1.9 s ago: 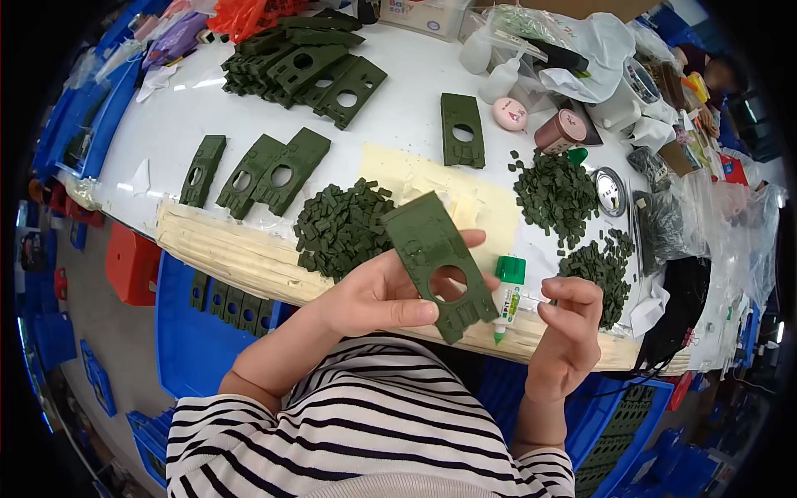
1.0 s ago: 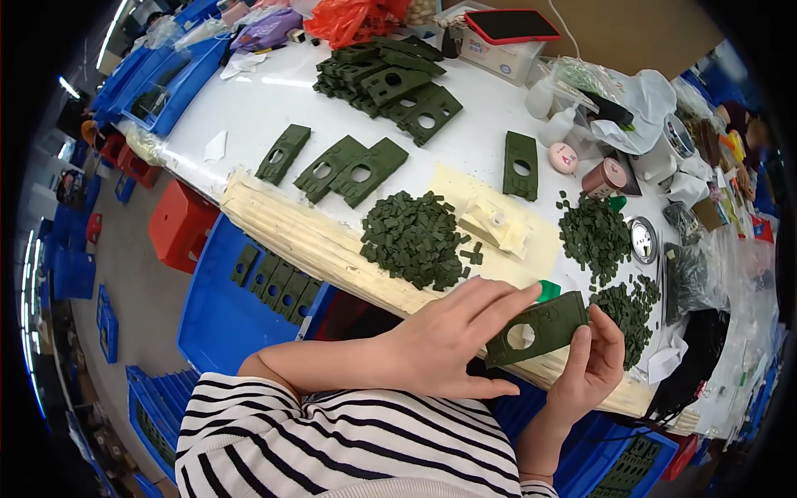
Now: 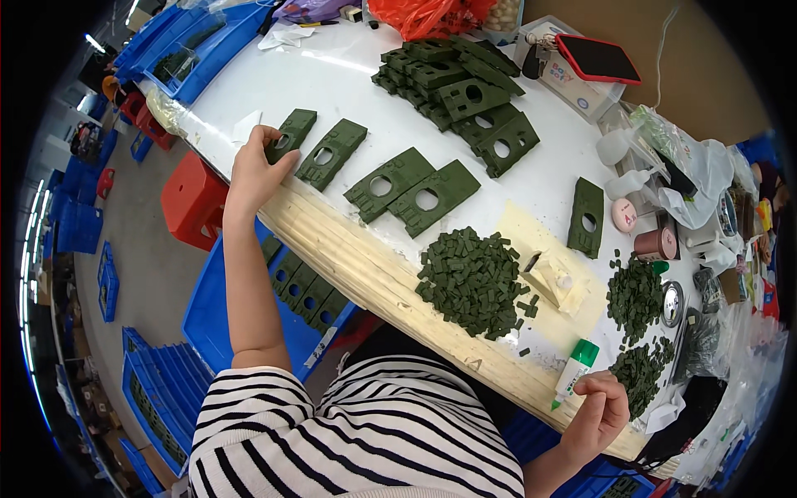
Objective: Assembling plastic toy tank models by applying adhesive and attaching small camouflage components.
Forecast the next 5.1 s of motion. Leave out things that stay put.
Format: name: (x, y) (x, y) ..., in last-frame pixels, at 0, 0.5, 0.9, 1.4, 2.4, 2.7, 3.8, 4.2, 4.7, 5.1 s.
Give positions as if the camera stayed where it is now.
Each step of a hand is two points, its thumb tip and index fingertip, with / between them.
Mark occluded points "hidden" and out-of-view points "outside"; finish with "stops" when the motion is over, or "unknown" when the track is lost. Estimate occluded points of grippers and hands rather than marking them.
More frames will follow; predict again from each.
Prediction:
green toy tank hull: (289, 136) (321, 140) (317, 146) (317, 146) (323, 137) (332, 133) (255, 321) (227, 266) (257, 247) (237, 234)
green toy tank hull: (331, 153) (331, 153) (331, 153) (331, 153) (352, 151) (352, 150) (270, 330) (234, 275) (266, 248) (250, 244)
green toy tank hull: (389, 183) (389, 183) (389, 183) (391, 172) (381, 172) (368, 175) (289, 340) stops
green toy tank hull: (435, 198) (435, 198) (435, 198) (421, 195) (406, 201) stops
left hand: (293, 153)/(278, 136) (325, 152)/(317, 138) (432, 210)/(405, 182) (419, 220)/(405, 204) (365, 172)/(331, 164) (346, 174)/(325, 166) (283, 342)/(267, 342) (237, 262)/(237, 276) (261, 232)/(271, 241) (259, 245)/(245, 249)
right hand: (595, 391)/(588, 384) (584, 390)/(577, 383) (579, 394)/(572, 387) (576, 391)/(568, 386) (529, 385)/(528, 379) (525, 391)/(522, 383) (492, 402)/(492, 392) (484, 409)/(485, 398) (478, 413)/(481, 401) (467, 410)/(469, 399)

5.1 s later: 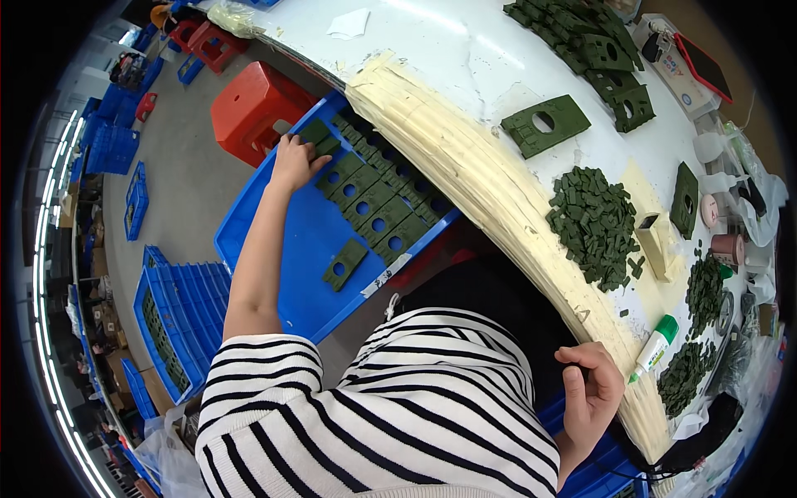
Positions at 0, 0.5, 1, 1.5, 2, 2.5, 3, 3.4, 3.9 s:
green toy tank hull: (308, 137) (315, 140) (317, 143) (324, 140) stops
green toy tank hull: (345, 265) (345, 265) (345, 265) (345, 265) (345, 265) (345, 265) (345, 265) (345, 265) (361, 272)
green toy tank hull: (545, 126) (545, 126) (545, 126) (545, 126) (545, 126) (550, 123) (295, 158) (318, 242) (348, 253)
left hand: (326, 158)/(308, 160) (326, 153)/(314, 155) (328, 161)/(315, 154) (289, 179)/(300, 182) (289, 161)/(306, 165) (539, 149)/(525, 104) (295, 177)/(275, 159) (323, 262)/(310, 245) (349, 284)/(348, 255)
right hand: (564, 367)/(566, 354) (551, 367)/(554, 354) (542, 365)/(548, 352) (542, 365)/(549, 350) (545, 370)/(551, 354) (547, 373)/(554, 356) (551, 379)/(557, 364) (538, 383)/(546, 366) (534, 385)/(542, 369)

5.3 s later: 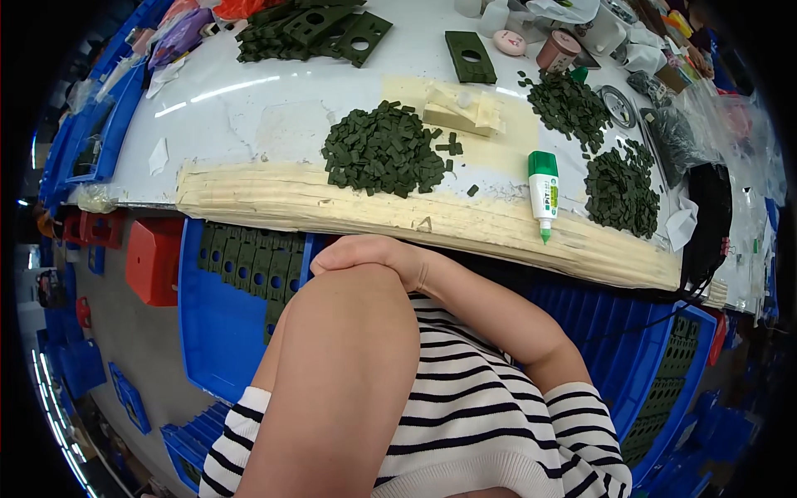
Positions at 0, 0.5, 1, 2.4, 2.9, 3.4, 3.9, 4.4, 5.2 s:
green toy tank hull: (362, 39) (362, 39) (362, 39) (479, 115) (489, 121) (500, 167) stops
white and green glue pen: (543, 193) (543, 193) (543, 193) (701, 184) (625, 101) (592, 94) (580, 100) stops
right hand: (323, 254)/(314, 290) (321, 253)/(298, 288) (425, 280)/(457, 302) (717, 215)/(686, 183) (634, 100)/(607, 105) (607, 103)/(572, 97) (577, 112)/(560, 99) (573, 111)/(559, 99) (581, 108)/(561, 100)

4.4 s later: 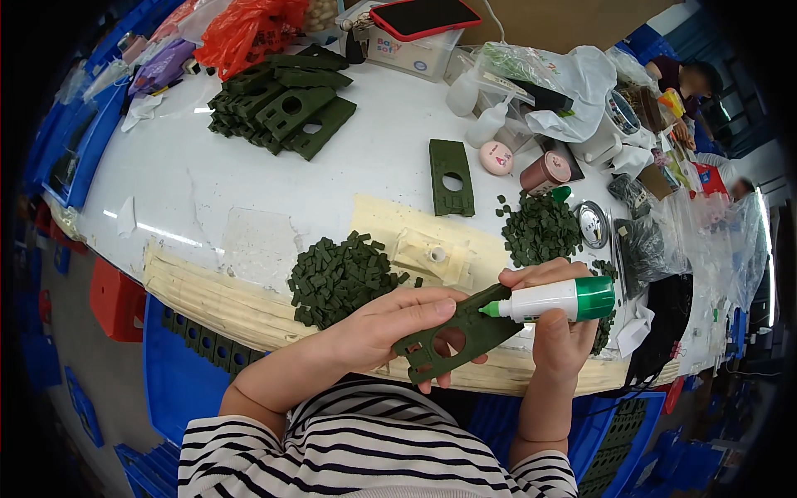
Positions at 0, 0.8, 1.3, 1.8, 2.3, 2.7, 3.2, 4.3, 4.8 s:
green toy tank hull: (458, 332) (458, 333) (456, 333) (455, 333) (427, 258) (437, 264) hidden (438, 264) (438, 264)
white and green glue pen: (552, 301) (554, 302) (554, 302) (553, 304) (605, 309) (526, 339) (518, 332) (521, 329) (515, 334)
right hand: (542, 318)/(534, 280) (550, 317)/(535, 280) (545, 319)/(533, 280) (543, 320)/(533, 282) (634, 337)/(585, 285) (535, 379)/(514, 300) (517, 366)/(510, 295) (529, 360)/(511, 294) (514, 365)/(505, 300)

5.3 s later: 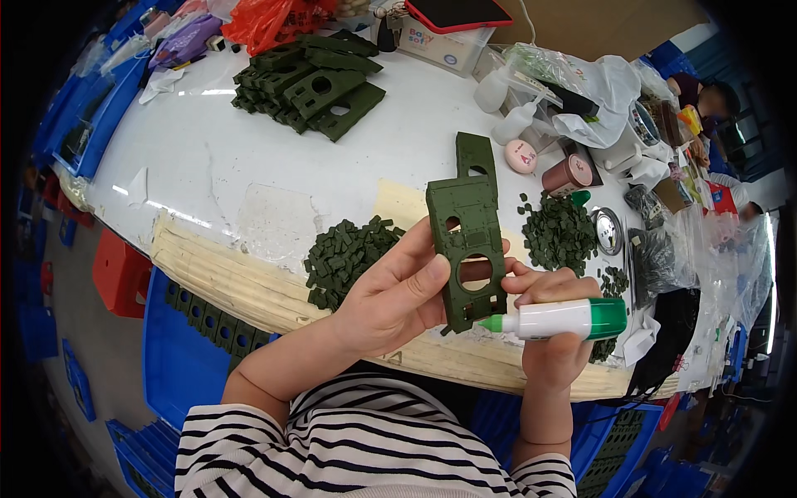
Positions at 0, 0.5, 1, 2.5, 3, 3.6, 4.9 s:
green toy tank hull: (467, 251) (466, 253) (467, 253) (466, 253) (279, 200) (255, 196) (255, 196)
white and green glue pen: (558, 320) (575, 312) (573, 311) (586, 305) (605, 309) (601, 303) (603, 302)
left hand: (440, 250)/(473, 205) (438, 249)/(474, 207) (436, 249)/(473, 207) (435, 244)/(473, 207) (252, 192)/(280, 175) (219, 191)/(229, 178) (349, 63)/(336, 39)
right hand: (568, 351)/(545, 289) (586, 339)/(562, 280) (581, 340)/(559, 281) (613, 324)/(568, 282) (639, 321)/(589, 287) (634, 315)/(586, 285) (633, 314)/(588, 285)

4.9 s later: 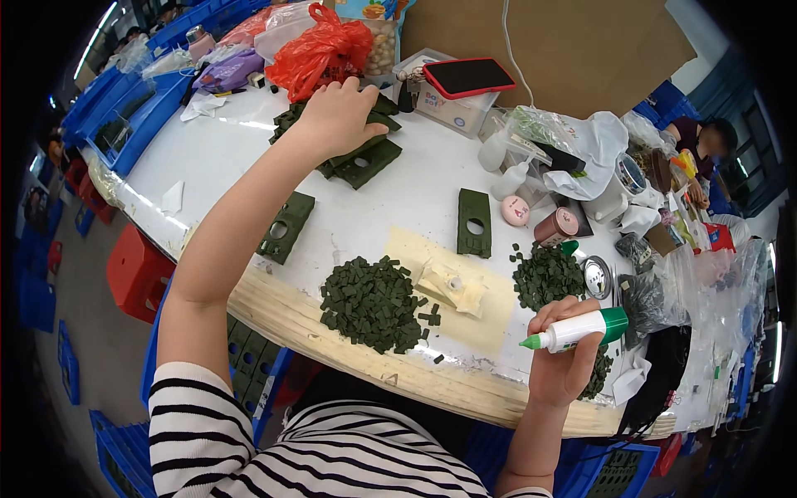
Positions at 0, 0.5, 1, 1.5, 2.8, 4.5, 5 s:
green toy tank hull: (377, 117) (382, 120) (398, 126) (479, 297) (457, 312) stops
white and green glue pen: (577, 330) (577, 333) (577, 334) (598, 305) (543, 321) (544, 322) (550, 328)
left hand: (379, 122)/(370, 100) (381, 117)/(374, 96) (392, 143)/(393, 116) (459, 327)/(495, 268) (445, 345)/(470, 284) (445, 340)/(473, 281) (441, 350)/(466, 266)
right hand: (602, 338)/(565, 317) (599, 341)/(565, 318) (596, 342)/(563, 319) (607, 317)/(584, 290) (521, 337)/(536, 297) (520, 336)/(533, 301) (552, 350)/(541, 305)

